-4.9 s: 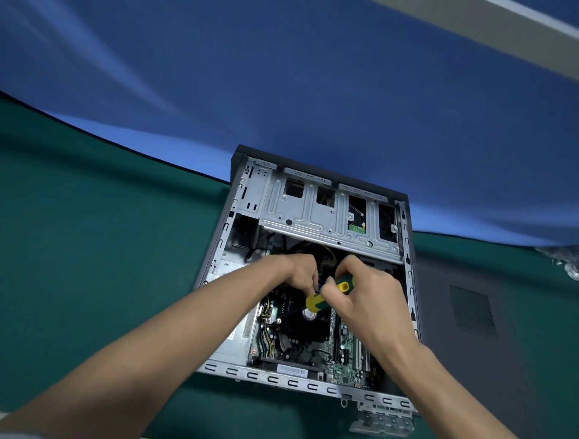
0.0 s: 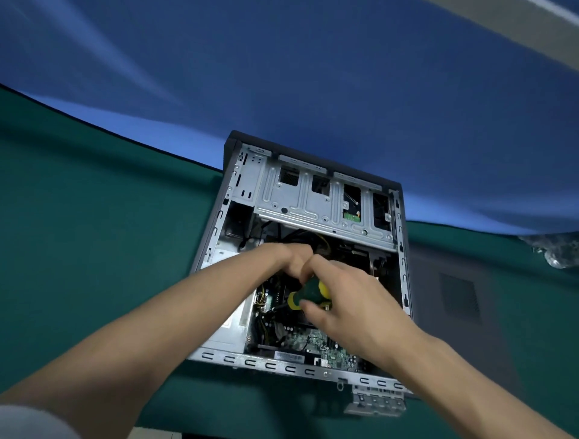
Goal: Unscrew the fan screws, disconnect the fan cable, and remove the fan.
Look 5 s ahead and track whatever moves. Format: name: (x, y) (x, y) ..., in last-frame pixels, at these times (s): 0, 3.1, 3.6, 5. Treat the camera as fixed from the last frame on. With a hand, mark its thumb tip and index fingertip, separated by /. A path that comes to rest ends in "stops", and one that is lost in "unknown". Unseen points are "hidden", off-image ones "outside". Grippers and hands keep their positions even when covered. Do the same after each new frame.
green and yellow screwdriver: (301, 298) (302, 292) (318, 288) (327, 204)
left hand: (306, 283)/(304, 276) (297, 273)/(298, 271) (308, 287)/(306, 283) (269, 265)/(270, 259)
right hand: (294, 295)/(303, 278) (296, 281)/(306, 265) (322, 276)/(330, 263) (354, 233)/(355, 227)

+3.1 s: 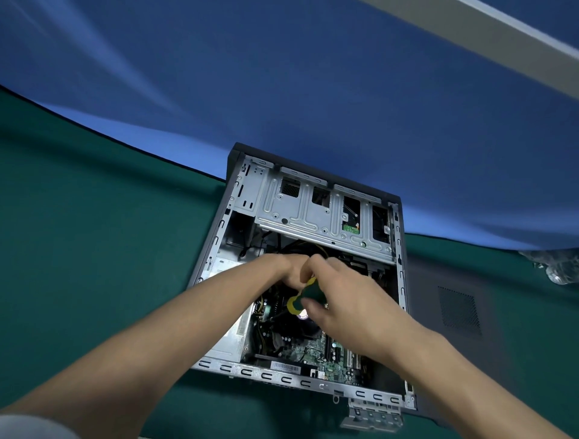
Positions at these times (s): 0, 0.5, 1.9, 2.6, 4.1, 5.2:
green and yellow screwdriver: (299, 302) (315, 299) (325, 216) (331, 213) stops
black CPU fan with heatsink: (298, 320) (298, 320) (298, 320) (298, 312) (314, 302) (445, 288)
left hand: (295, 283)/(296, 281) (307, 298)/(305, 294) (268, 274)/(269, 268) (264, 267)/(260, 266) (303, 260)/(307, 274) (409, 262)/(409, 272)
right hand: (294, 292)/(303, 275) (319, 287)/(327, 275) (353, 245)/(354, 239) (318, 287)/(307, 278) (311, 326)/(325, 279) (444, 304)/(456, 268)

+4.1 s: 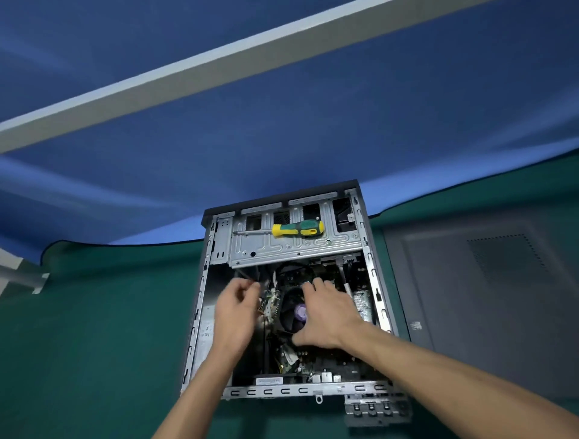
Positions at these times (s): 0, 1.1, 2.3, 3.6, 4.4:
black CPU fan with heatsink: (298, 312) (437, 246) (421, 241) stops
left hand: (256, 283)/(259, 294) (379, 238)/(378, 249) (339, 240)/(351, 257) (350, 249)/(352, 273) (338, 297)/(346, 307)
right hand: (291, 336)/(303, 288) (437, 265)/(443, 219) (365, 237)/(371, 240) (355, 236)/(374, 244) (358, 237)/(376, 234)

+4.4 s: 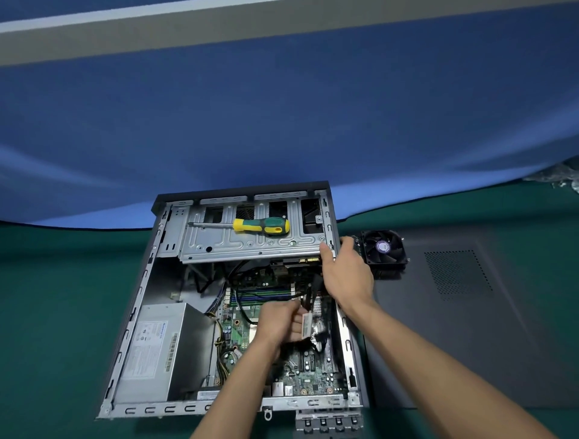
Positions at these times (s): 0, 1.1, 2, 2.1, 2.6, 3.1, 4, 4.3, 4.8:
black SATA cable with white label: (313, 324) (324, 275) (342, 256) (352, 260) (425, 271) (392, 301) (396, 312) stops
left hand: (297, 303)/(304, 313) (302, 292)/(314, 291) (307, 265)/(305, 274) (317, 262)/(310, 273) (361, 252)/(350, 255) (355, 265)/(354, 270) (324, 254)/(329, 277) (297, 282)/(301, 275) (268, 282)/(262, 288)
right hand: (324, 240)/(341, 239) (325, 240)/(338, 246) (337, 266)/(328, 233) (345, 270)/(340, 260) (416, 283)/(416, 292) (382, 298)/(384, 305) (341, 251)/(340, 255) (337, 248)/(339, 257) (332, 270)/(331, 224)

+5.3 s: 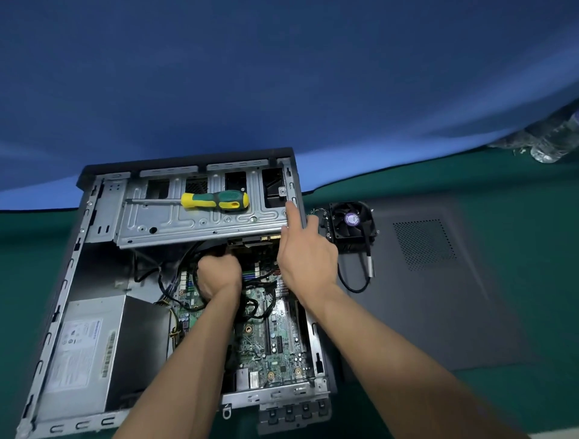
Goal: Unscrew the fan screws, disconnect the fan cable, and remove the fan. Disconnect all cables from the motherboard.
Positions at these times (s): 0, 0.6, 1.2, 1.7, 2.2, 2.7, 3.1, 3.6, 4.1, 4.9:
black coiled SATA cable: (255, 305) (253, 308) (253, 306) (256, 303) (248, 304) (245, 289) (240, 272) (233, 229) (285, 230) (362, 273)
left hand: (223, 262)/(230, 268) (225, 258)/(231, 265) (222, 258)/(228, 262) (217, 263)/(225, 263) (219, 256)/(224, 261) (247, 289)/(244, 293) (245, 263)/(240, 281) (215, 220)/(215, 256) (267, 203)/(264, 233) (333, 256)/(331, 275)
right hand: (290, 233)/(293, 199) (287, 225)/(290, 201) (287, 224)/(290, 200) (294, 229)/(293, 201) (294, 231)/(293, 202) (287, 226)/(293, 202) (288, 225)/(294, 203) (282, 240)/(265, 235) (281, 280)/(288, 217) (372, 275)/(377, 276)

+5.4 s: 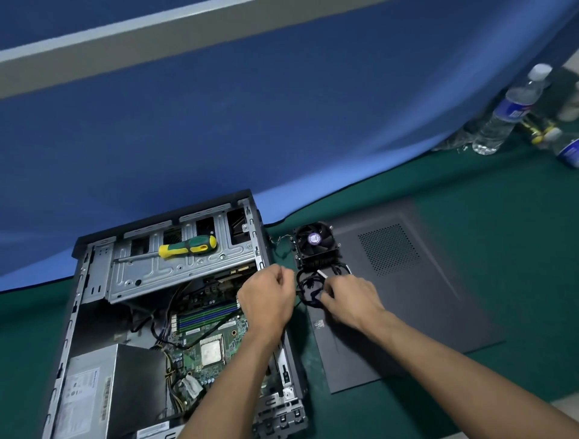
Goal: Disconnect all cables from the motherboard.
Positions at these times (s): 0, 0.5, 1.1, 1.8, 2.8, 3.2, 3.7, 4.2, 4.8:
black coiled SATA cable: (313, 289) (333, 282) stops
long black power cable: (181, 347) (181, 347) (181, 347) (166, 355) (164, 359) (171, 353) (126, 338) (28, 316) outside
left hand: (282, 270)/(279, 293) (241, 298)/(248, 300) (250, 285)/(251, 293) (254, 285)/(257, 290) (254, 285)/(260, 284) (258, 285)/(260, 291) (221, 304)/(218, 312) (90, 255)/(95, 271) (11, 314)/(39, 309)
right hand: (324, 288)/(325, 292) (263, 258)/(272, 262) (264, 247)/(270, 266) (263, 248)/(270, 262) (263, 249)/(272, 260) (264, 248)/(271, 262) (260, 258)/(272, 248) (134, 358)/(115, 350) (79, 300)/(82, 314)

